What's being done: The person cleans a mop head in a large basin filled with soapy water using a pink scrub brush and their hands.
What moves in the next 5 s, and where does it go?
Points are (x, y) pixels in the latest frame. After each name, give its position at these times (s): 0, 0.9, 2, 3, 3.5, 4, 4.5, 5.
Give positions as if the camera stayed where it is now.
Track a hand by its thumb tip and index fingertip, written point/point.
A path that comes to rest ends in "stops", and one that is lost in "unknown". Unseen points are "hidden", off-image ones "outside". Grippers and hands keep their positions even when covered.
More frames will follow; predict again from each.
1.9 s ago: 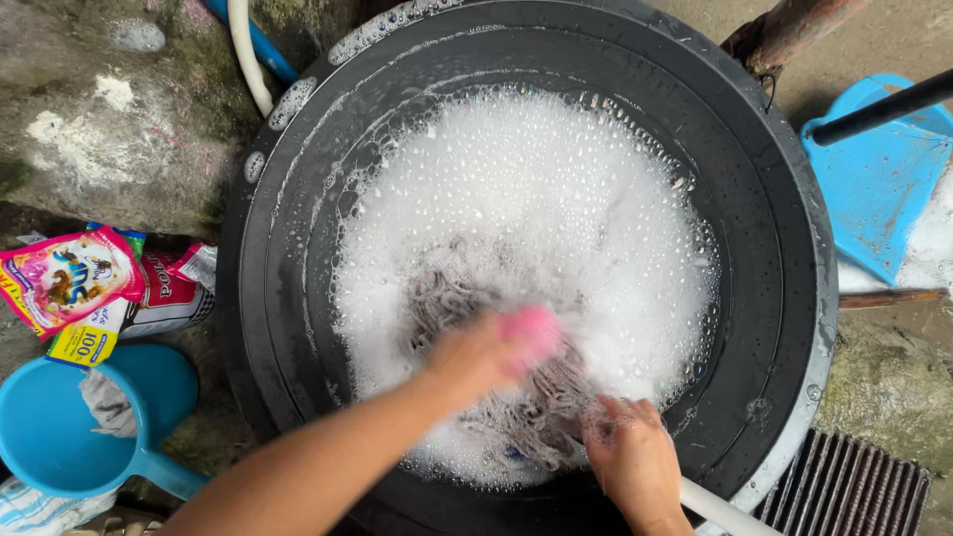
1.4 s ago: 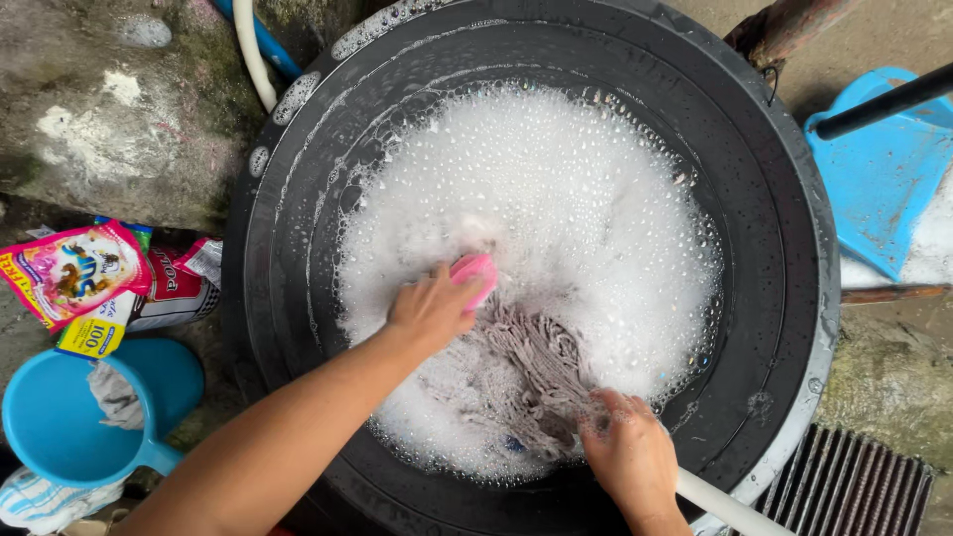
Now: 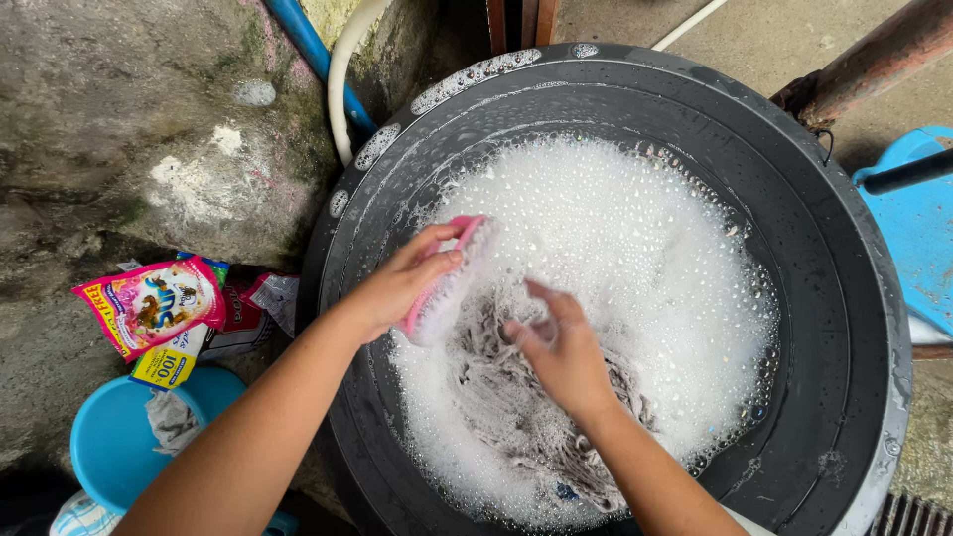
pink scrub brush: (444, 280) (605, 378) (632, 434) (541, 238) (550, 273) (538, 315) (513, 277) (448, 254)
string mop with blue clamp and white handle: (536, 409) (561, 431) (555, 391) (533, 415) (536, 401) (539, 411) (544, 387) (548, 370)
left hand: (456, 261)/(466, 236) (608, 394)/(624, 364) (619, 449)/(610, 407) (556, 258)/(567, 230) (542, 303)/(557, 275) (556, 330)/(559, 315) (528, 287)/(511, 286) (488, 287)/(495, 262)
right hand: (504, 348)/(522, 291) (658, 474)/(663, 439) (642, 479)/(662, 455) (565, 375)/(580, 365) (578, 422)/(611, 397) (593, 519)/(612, 476) (619, 510)/(622, 481) (618, 499)/(628, 483)

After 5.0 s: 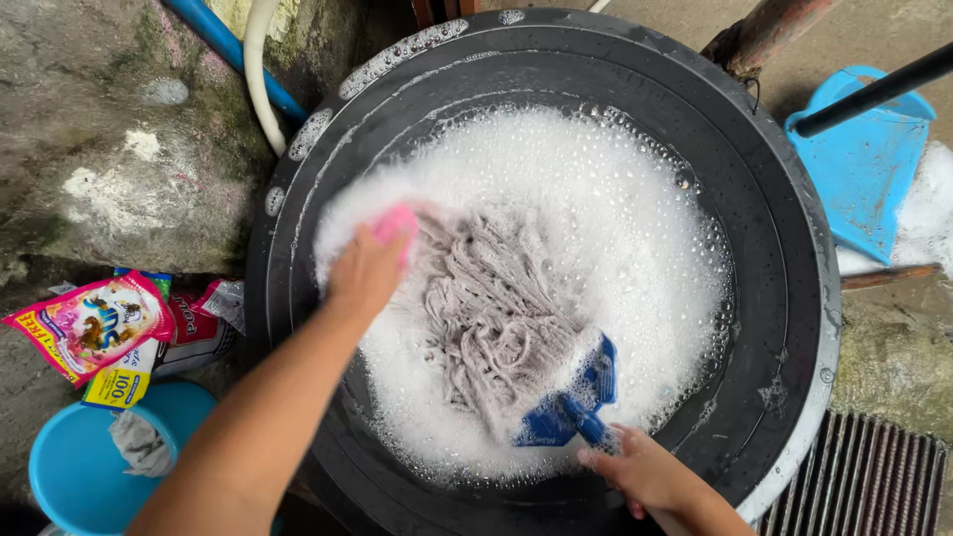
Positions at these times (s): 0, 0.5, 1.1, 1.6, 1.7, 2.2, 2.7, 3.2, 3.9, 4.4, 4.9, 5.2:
pink scrub brush: (393, 234) (403, 229) (583, 344) (581, 329) (506, 264) (491, 238) (565, 223) (458, 252) (385, 206) (489, 274) (539, 334) (421, 227)
string mop with blue clamp and white handle: (509, 339) (505, 331) (491, 312) (490, 312) (507, 345) (505, 342) (509, 349) (498, 367) (495, 353) (500, 364) (486, 337) (494, 360)
left hand: (438, 263)/(444, 238) (446, 255)/(440, 257) (552, 355)/(556, 323) (559, 359)/(580, 319) (516, 290)/(522, 261) (474, 251)/(492, 225) (572, 250)/(577, 199) (479, 294)/(475, 243) (460, 262)/(461, 243) (485, 316)/(511, 289) (514, 336)/(519, 297) (442, 257)/(450, 242)
right hand: (582, 455)/(593, 438) (578, 444)/(594, 444) (587, 454)/(600, 458) (587, 458)/(610, 475) (589, 468)/(611, 480) (586, 466)/(612, 472) (548, 331)/(573, 317) (553, 373)/(540, 344) (572, 390)/(557, 368) (574, 401)/(550, 377) (584, 405)/(560, 380) (589, 408)/(564, 381)

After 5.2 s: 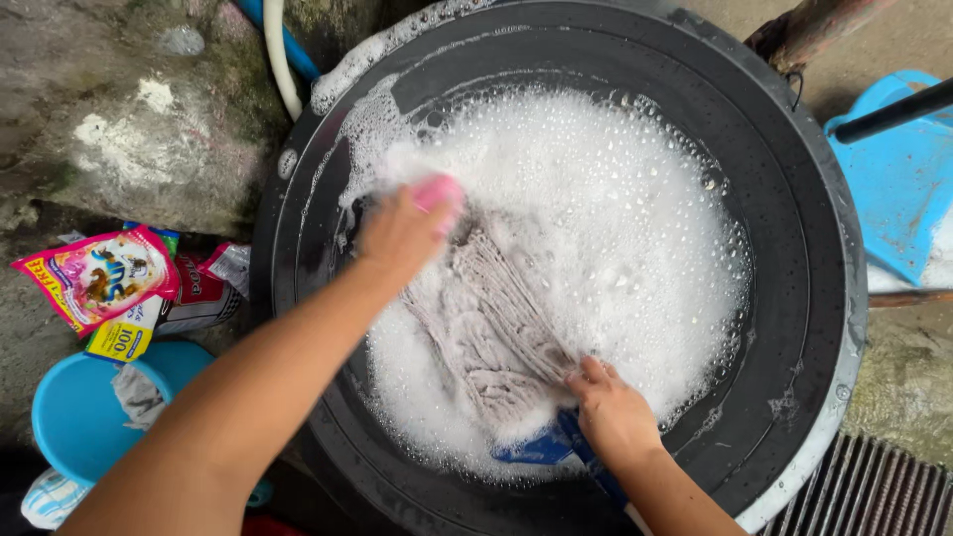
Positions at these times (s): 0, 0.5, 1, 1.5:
pink scrub brush: (435, 201) (512, 263) (560, 342) (528, 293)
string mop with blue clamp and white handle: (500, 342) (512, 352) (507, 319) (527, 347)
left hand: (455, 233)/(463, 219) (513, 305)/(536, 276) (538, 339)/(551, 321) (528, 304)/(534, 290)

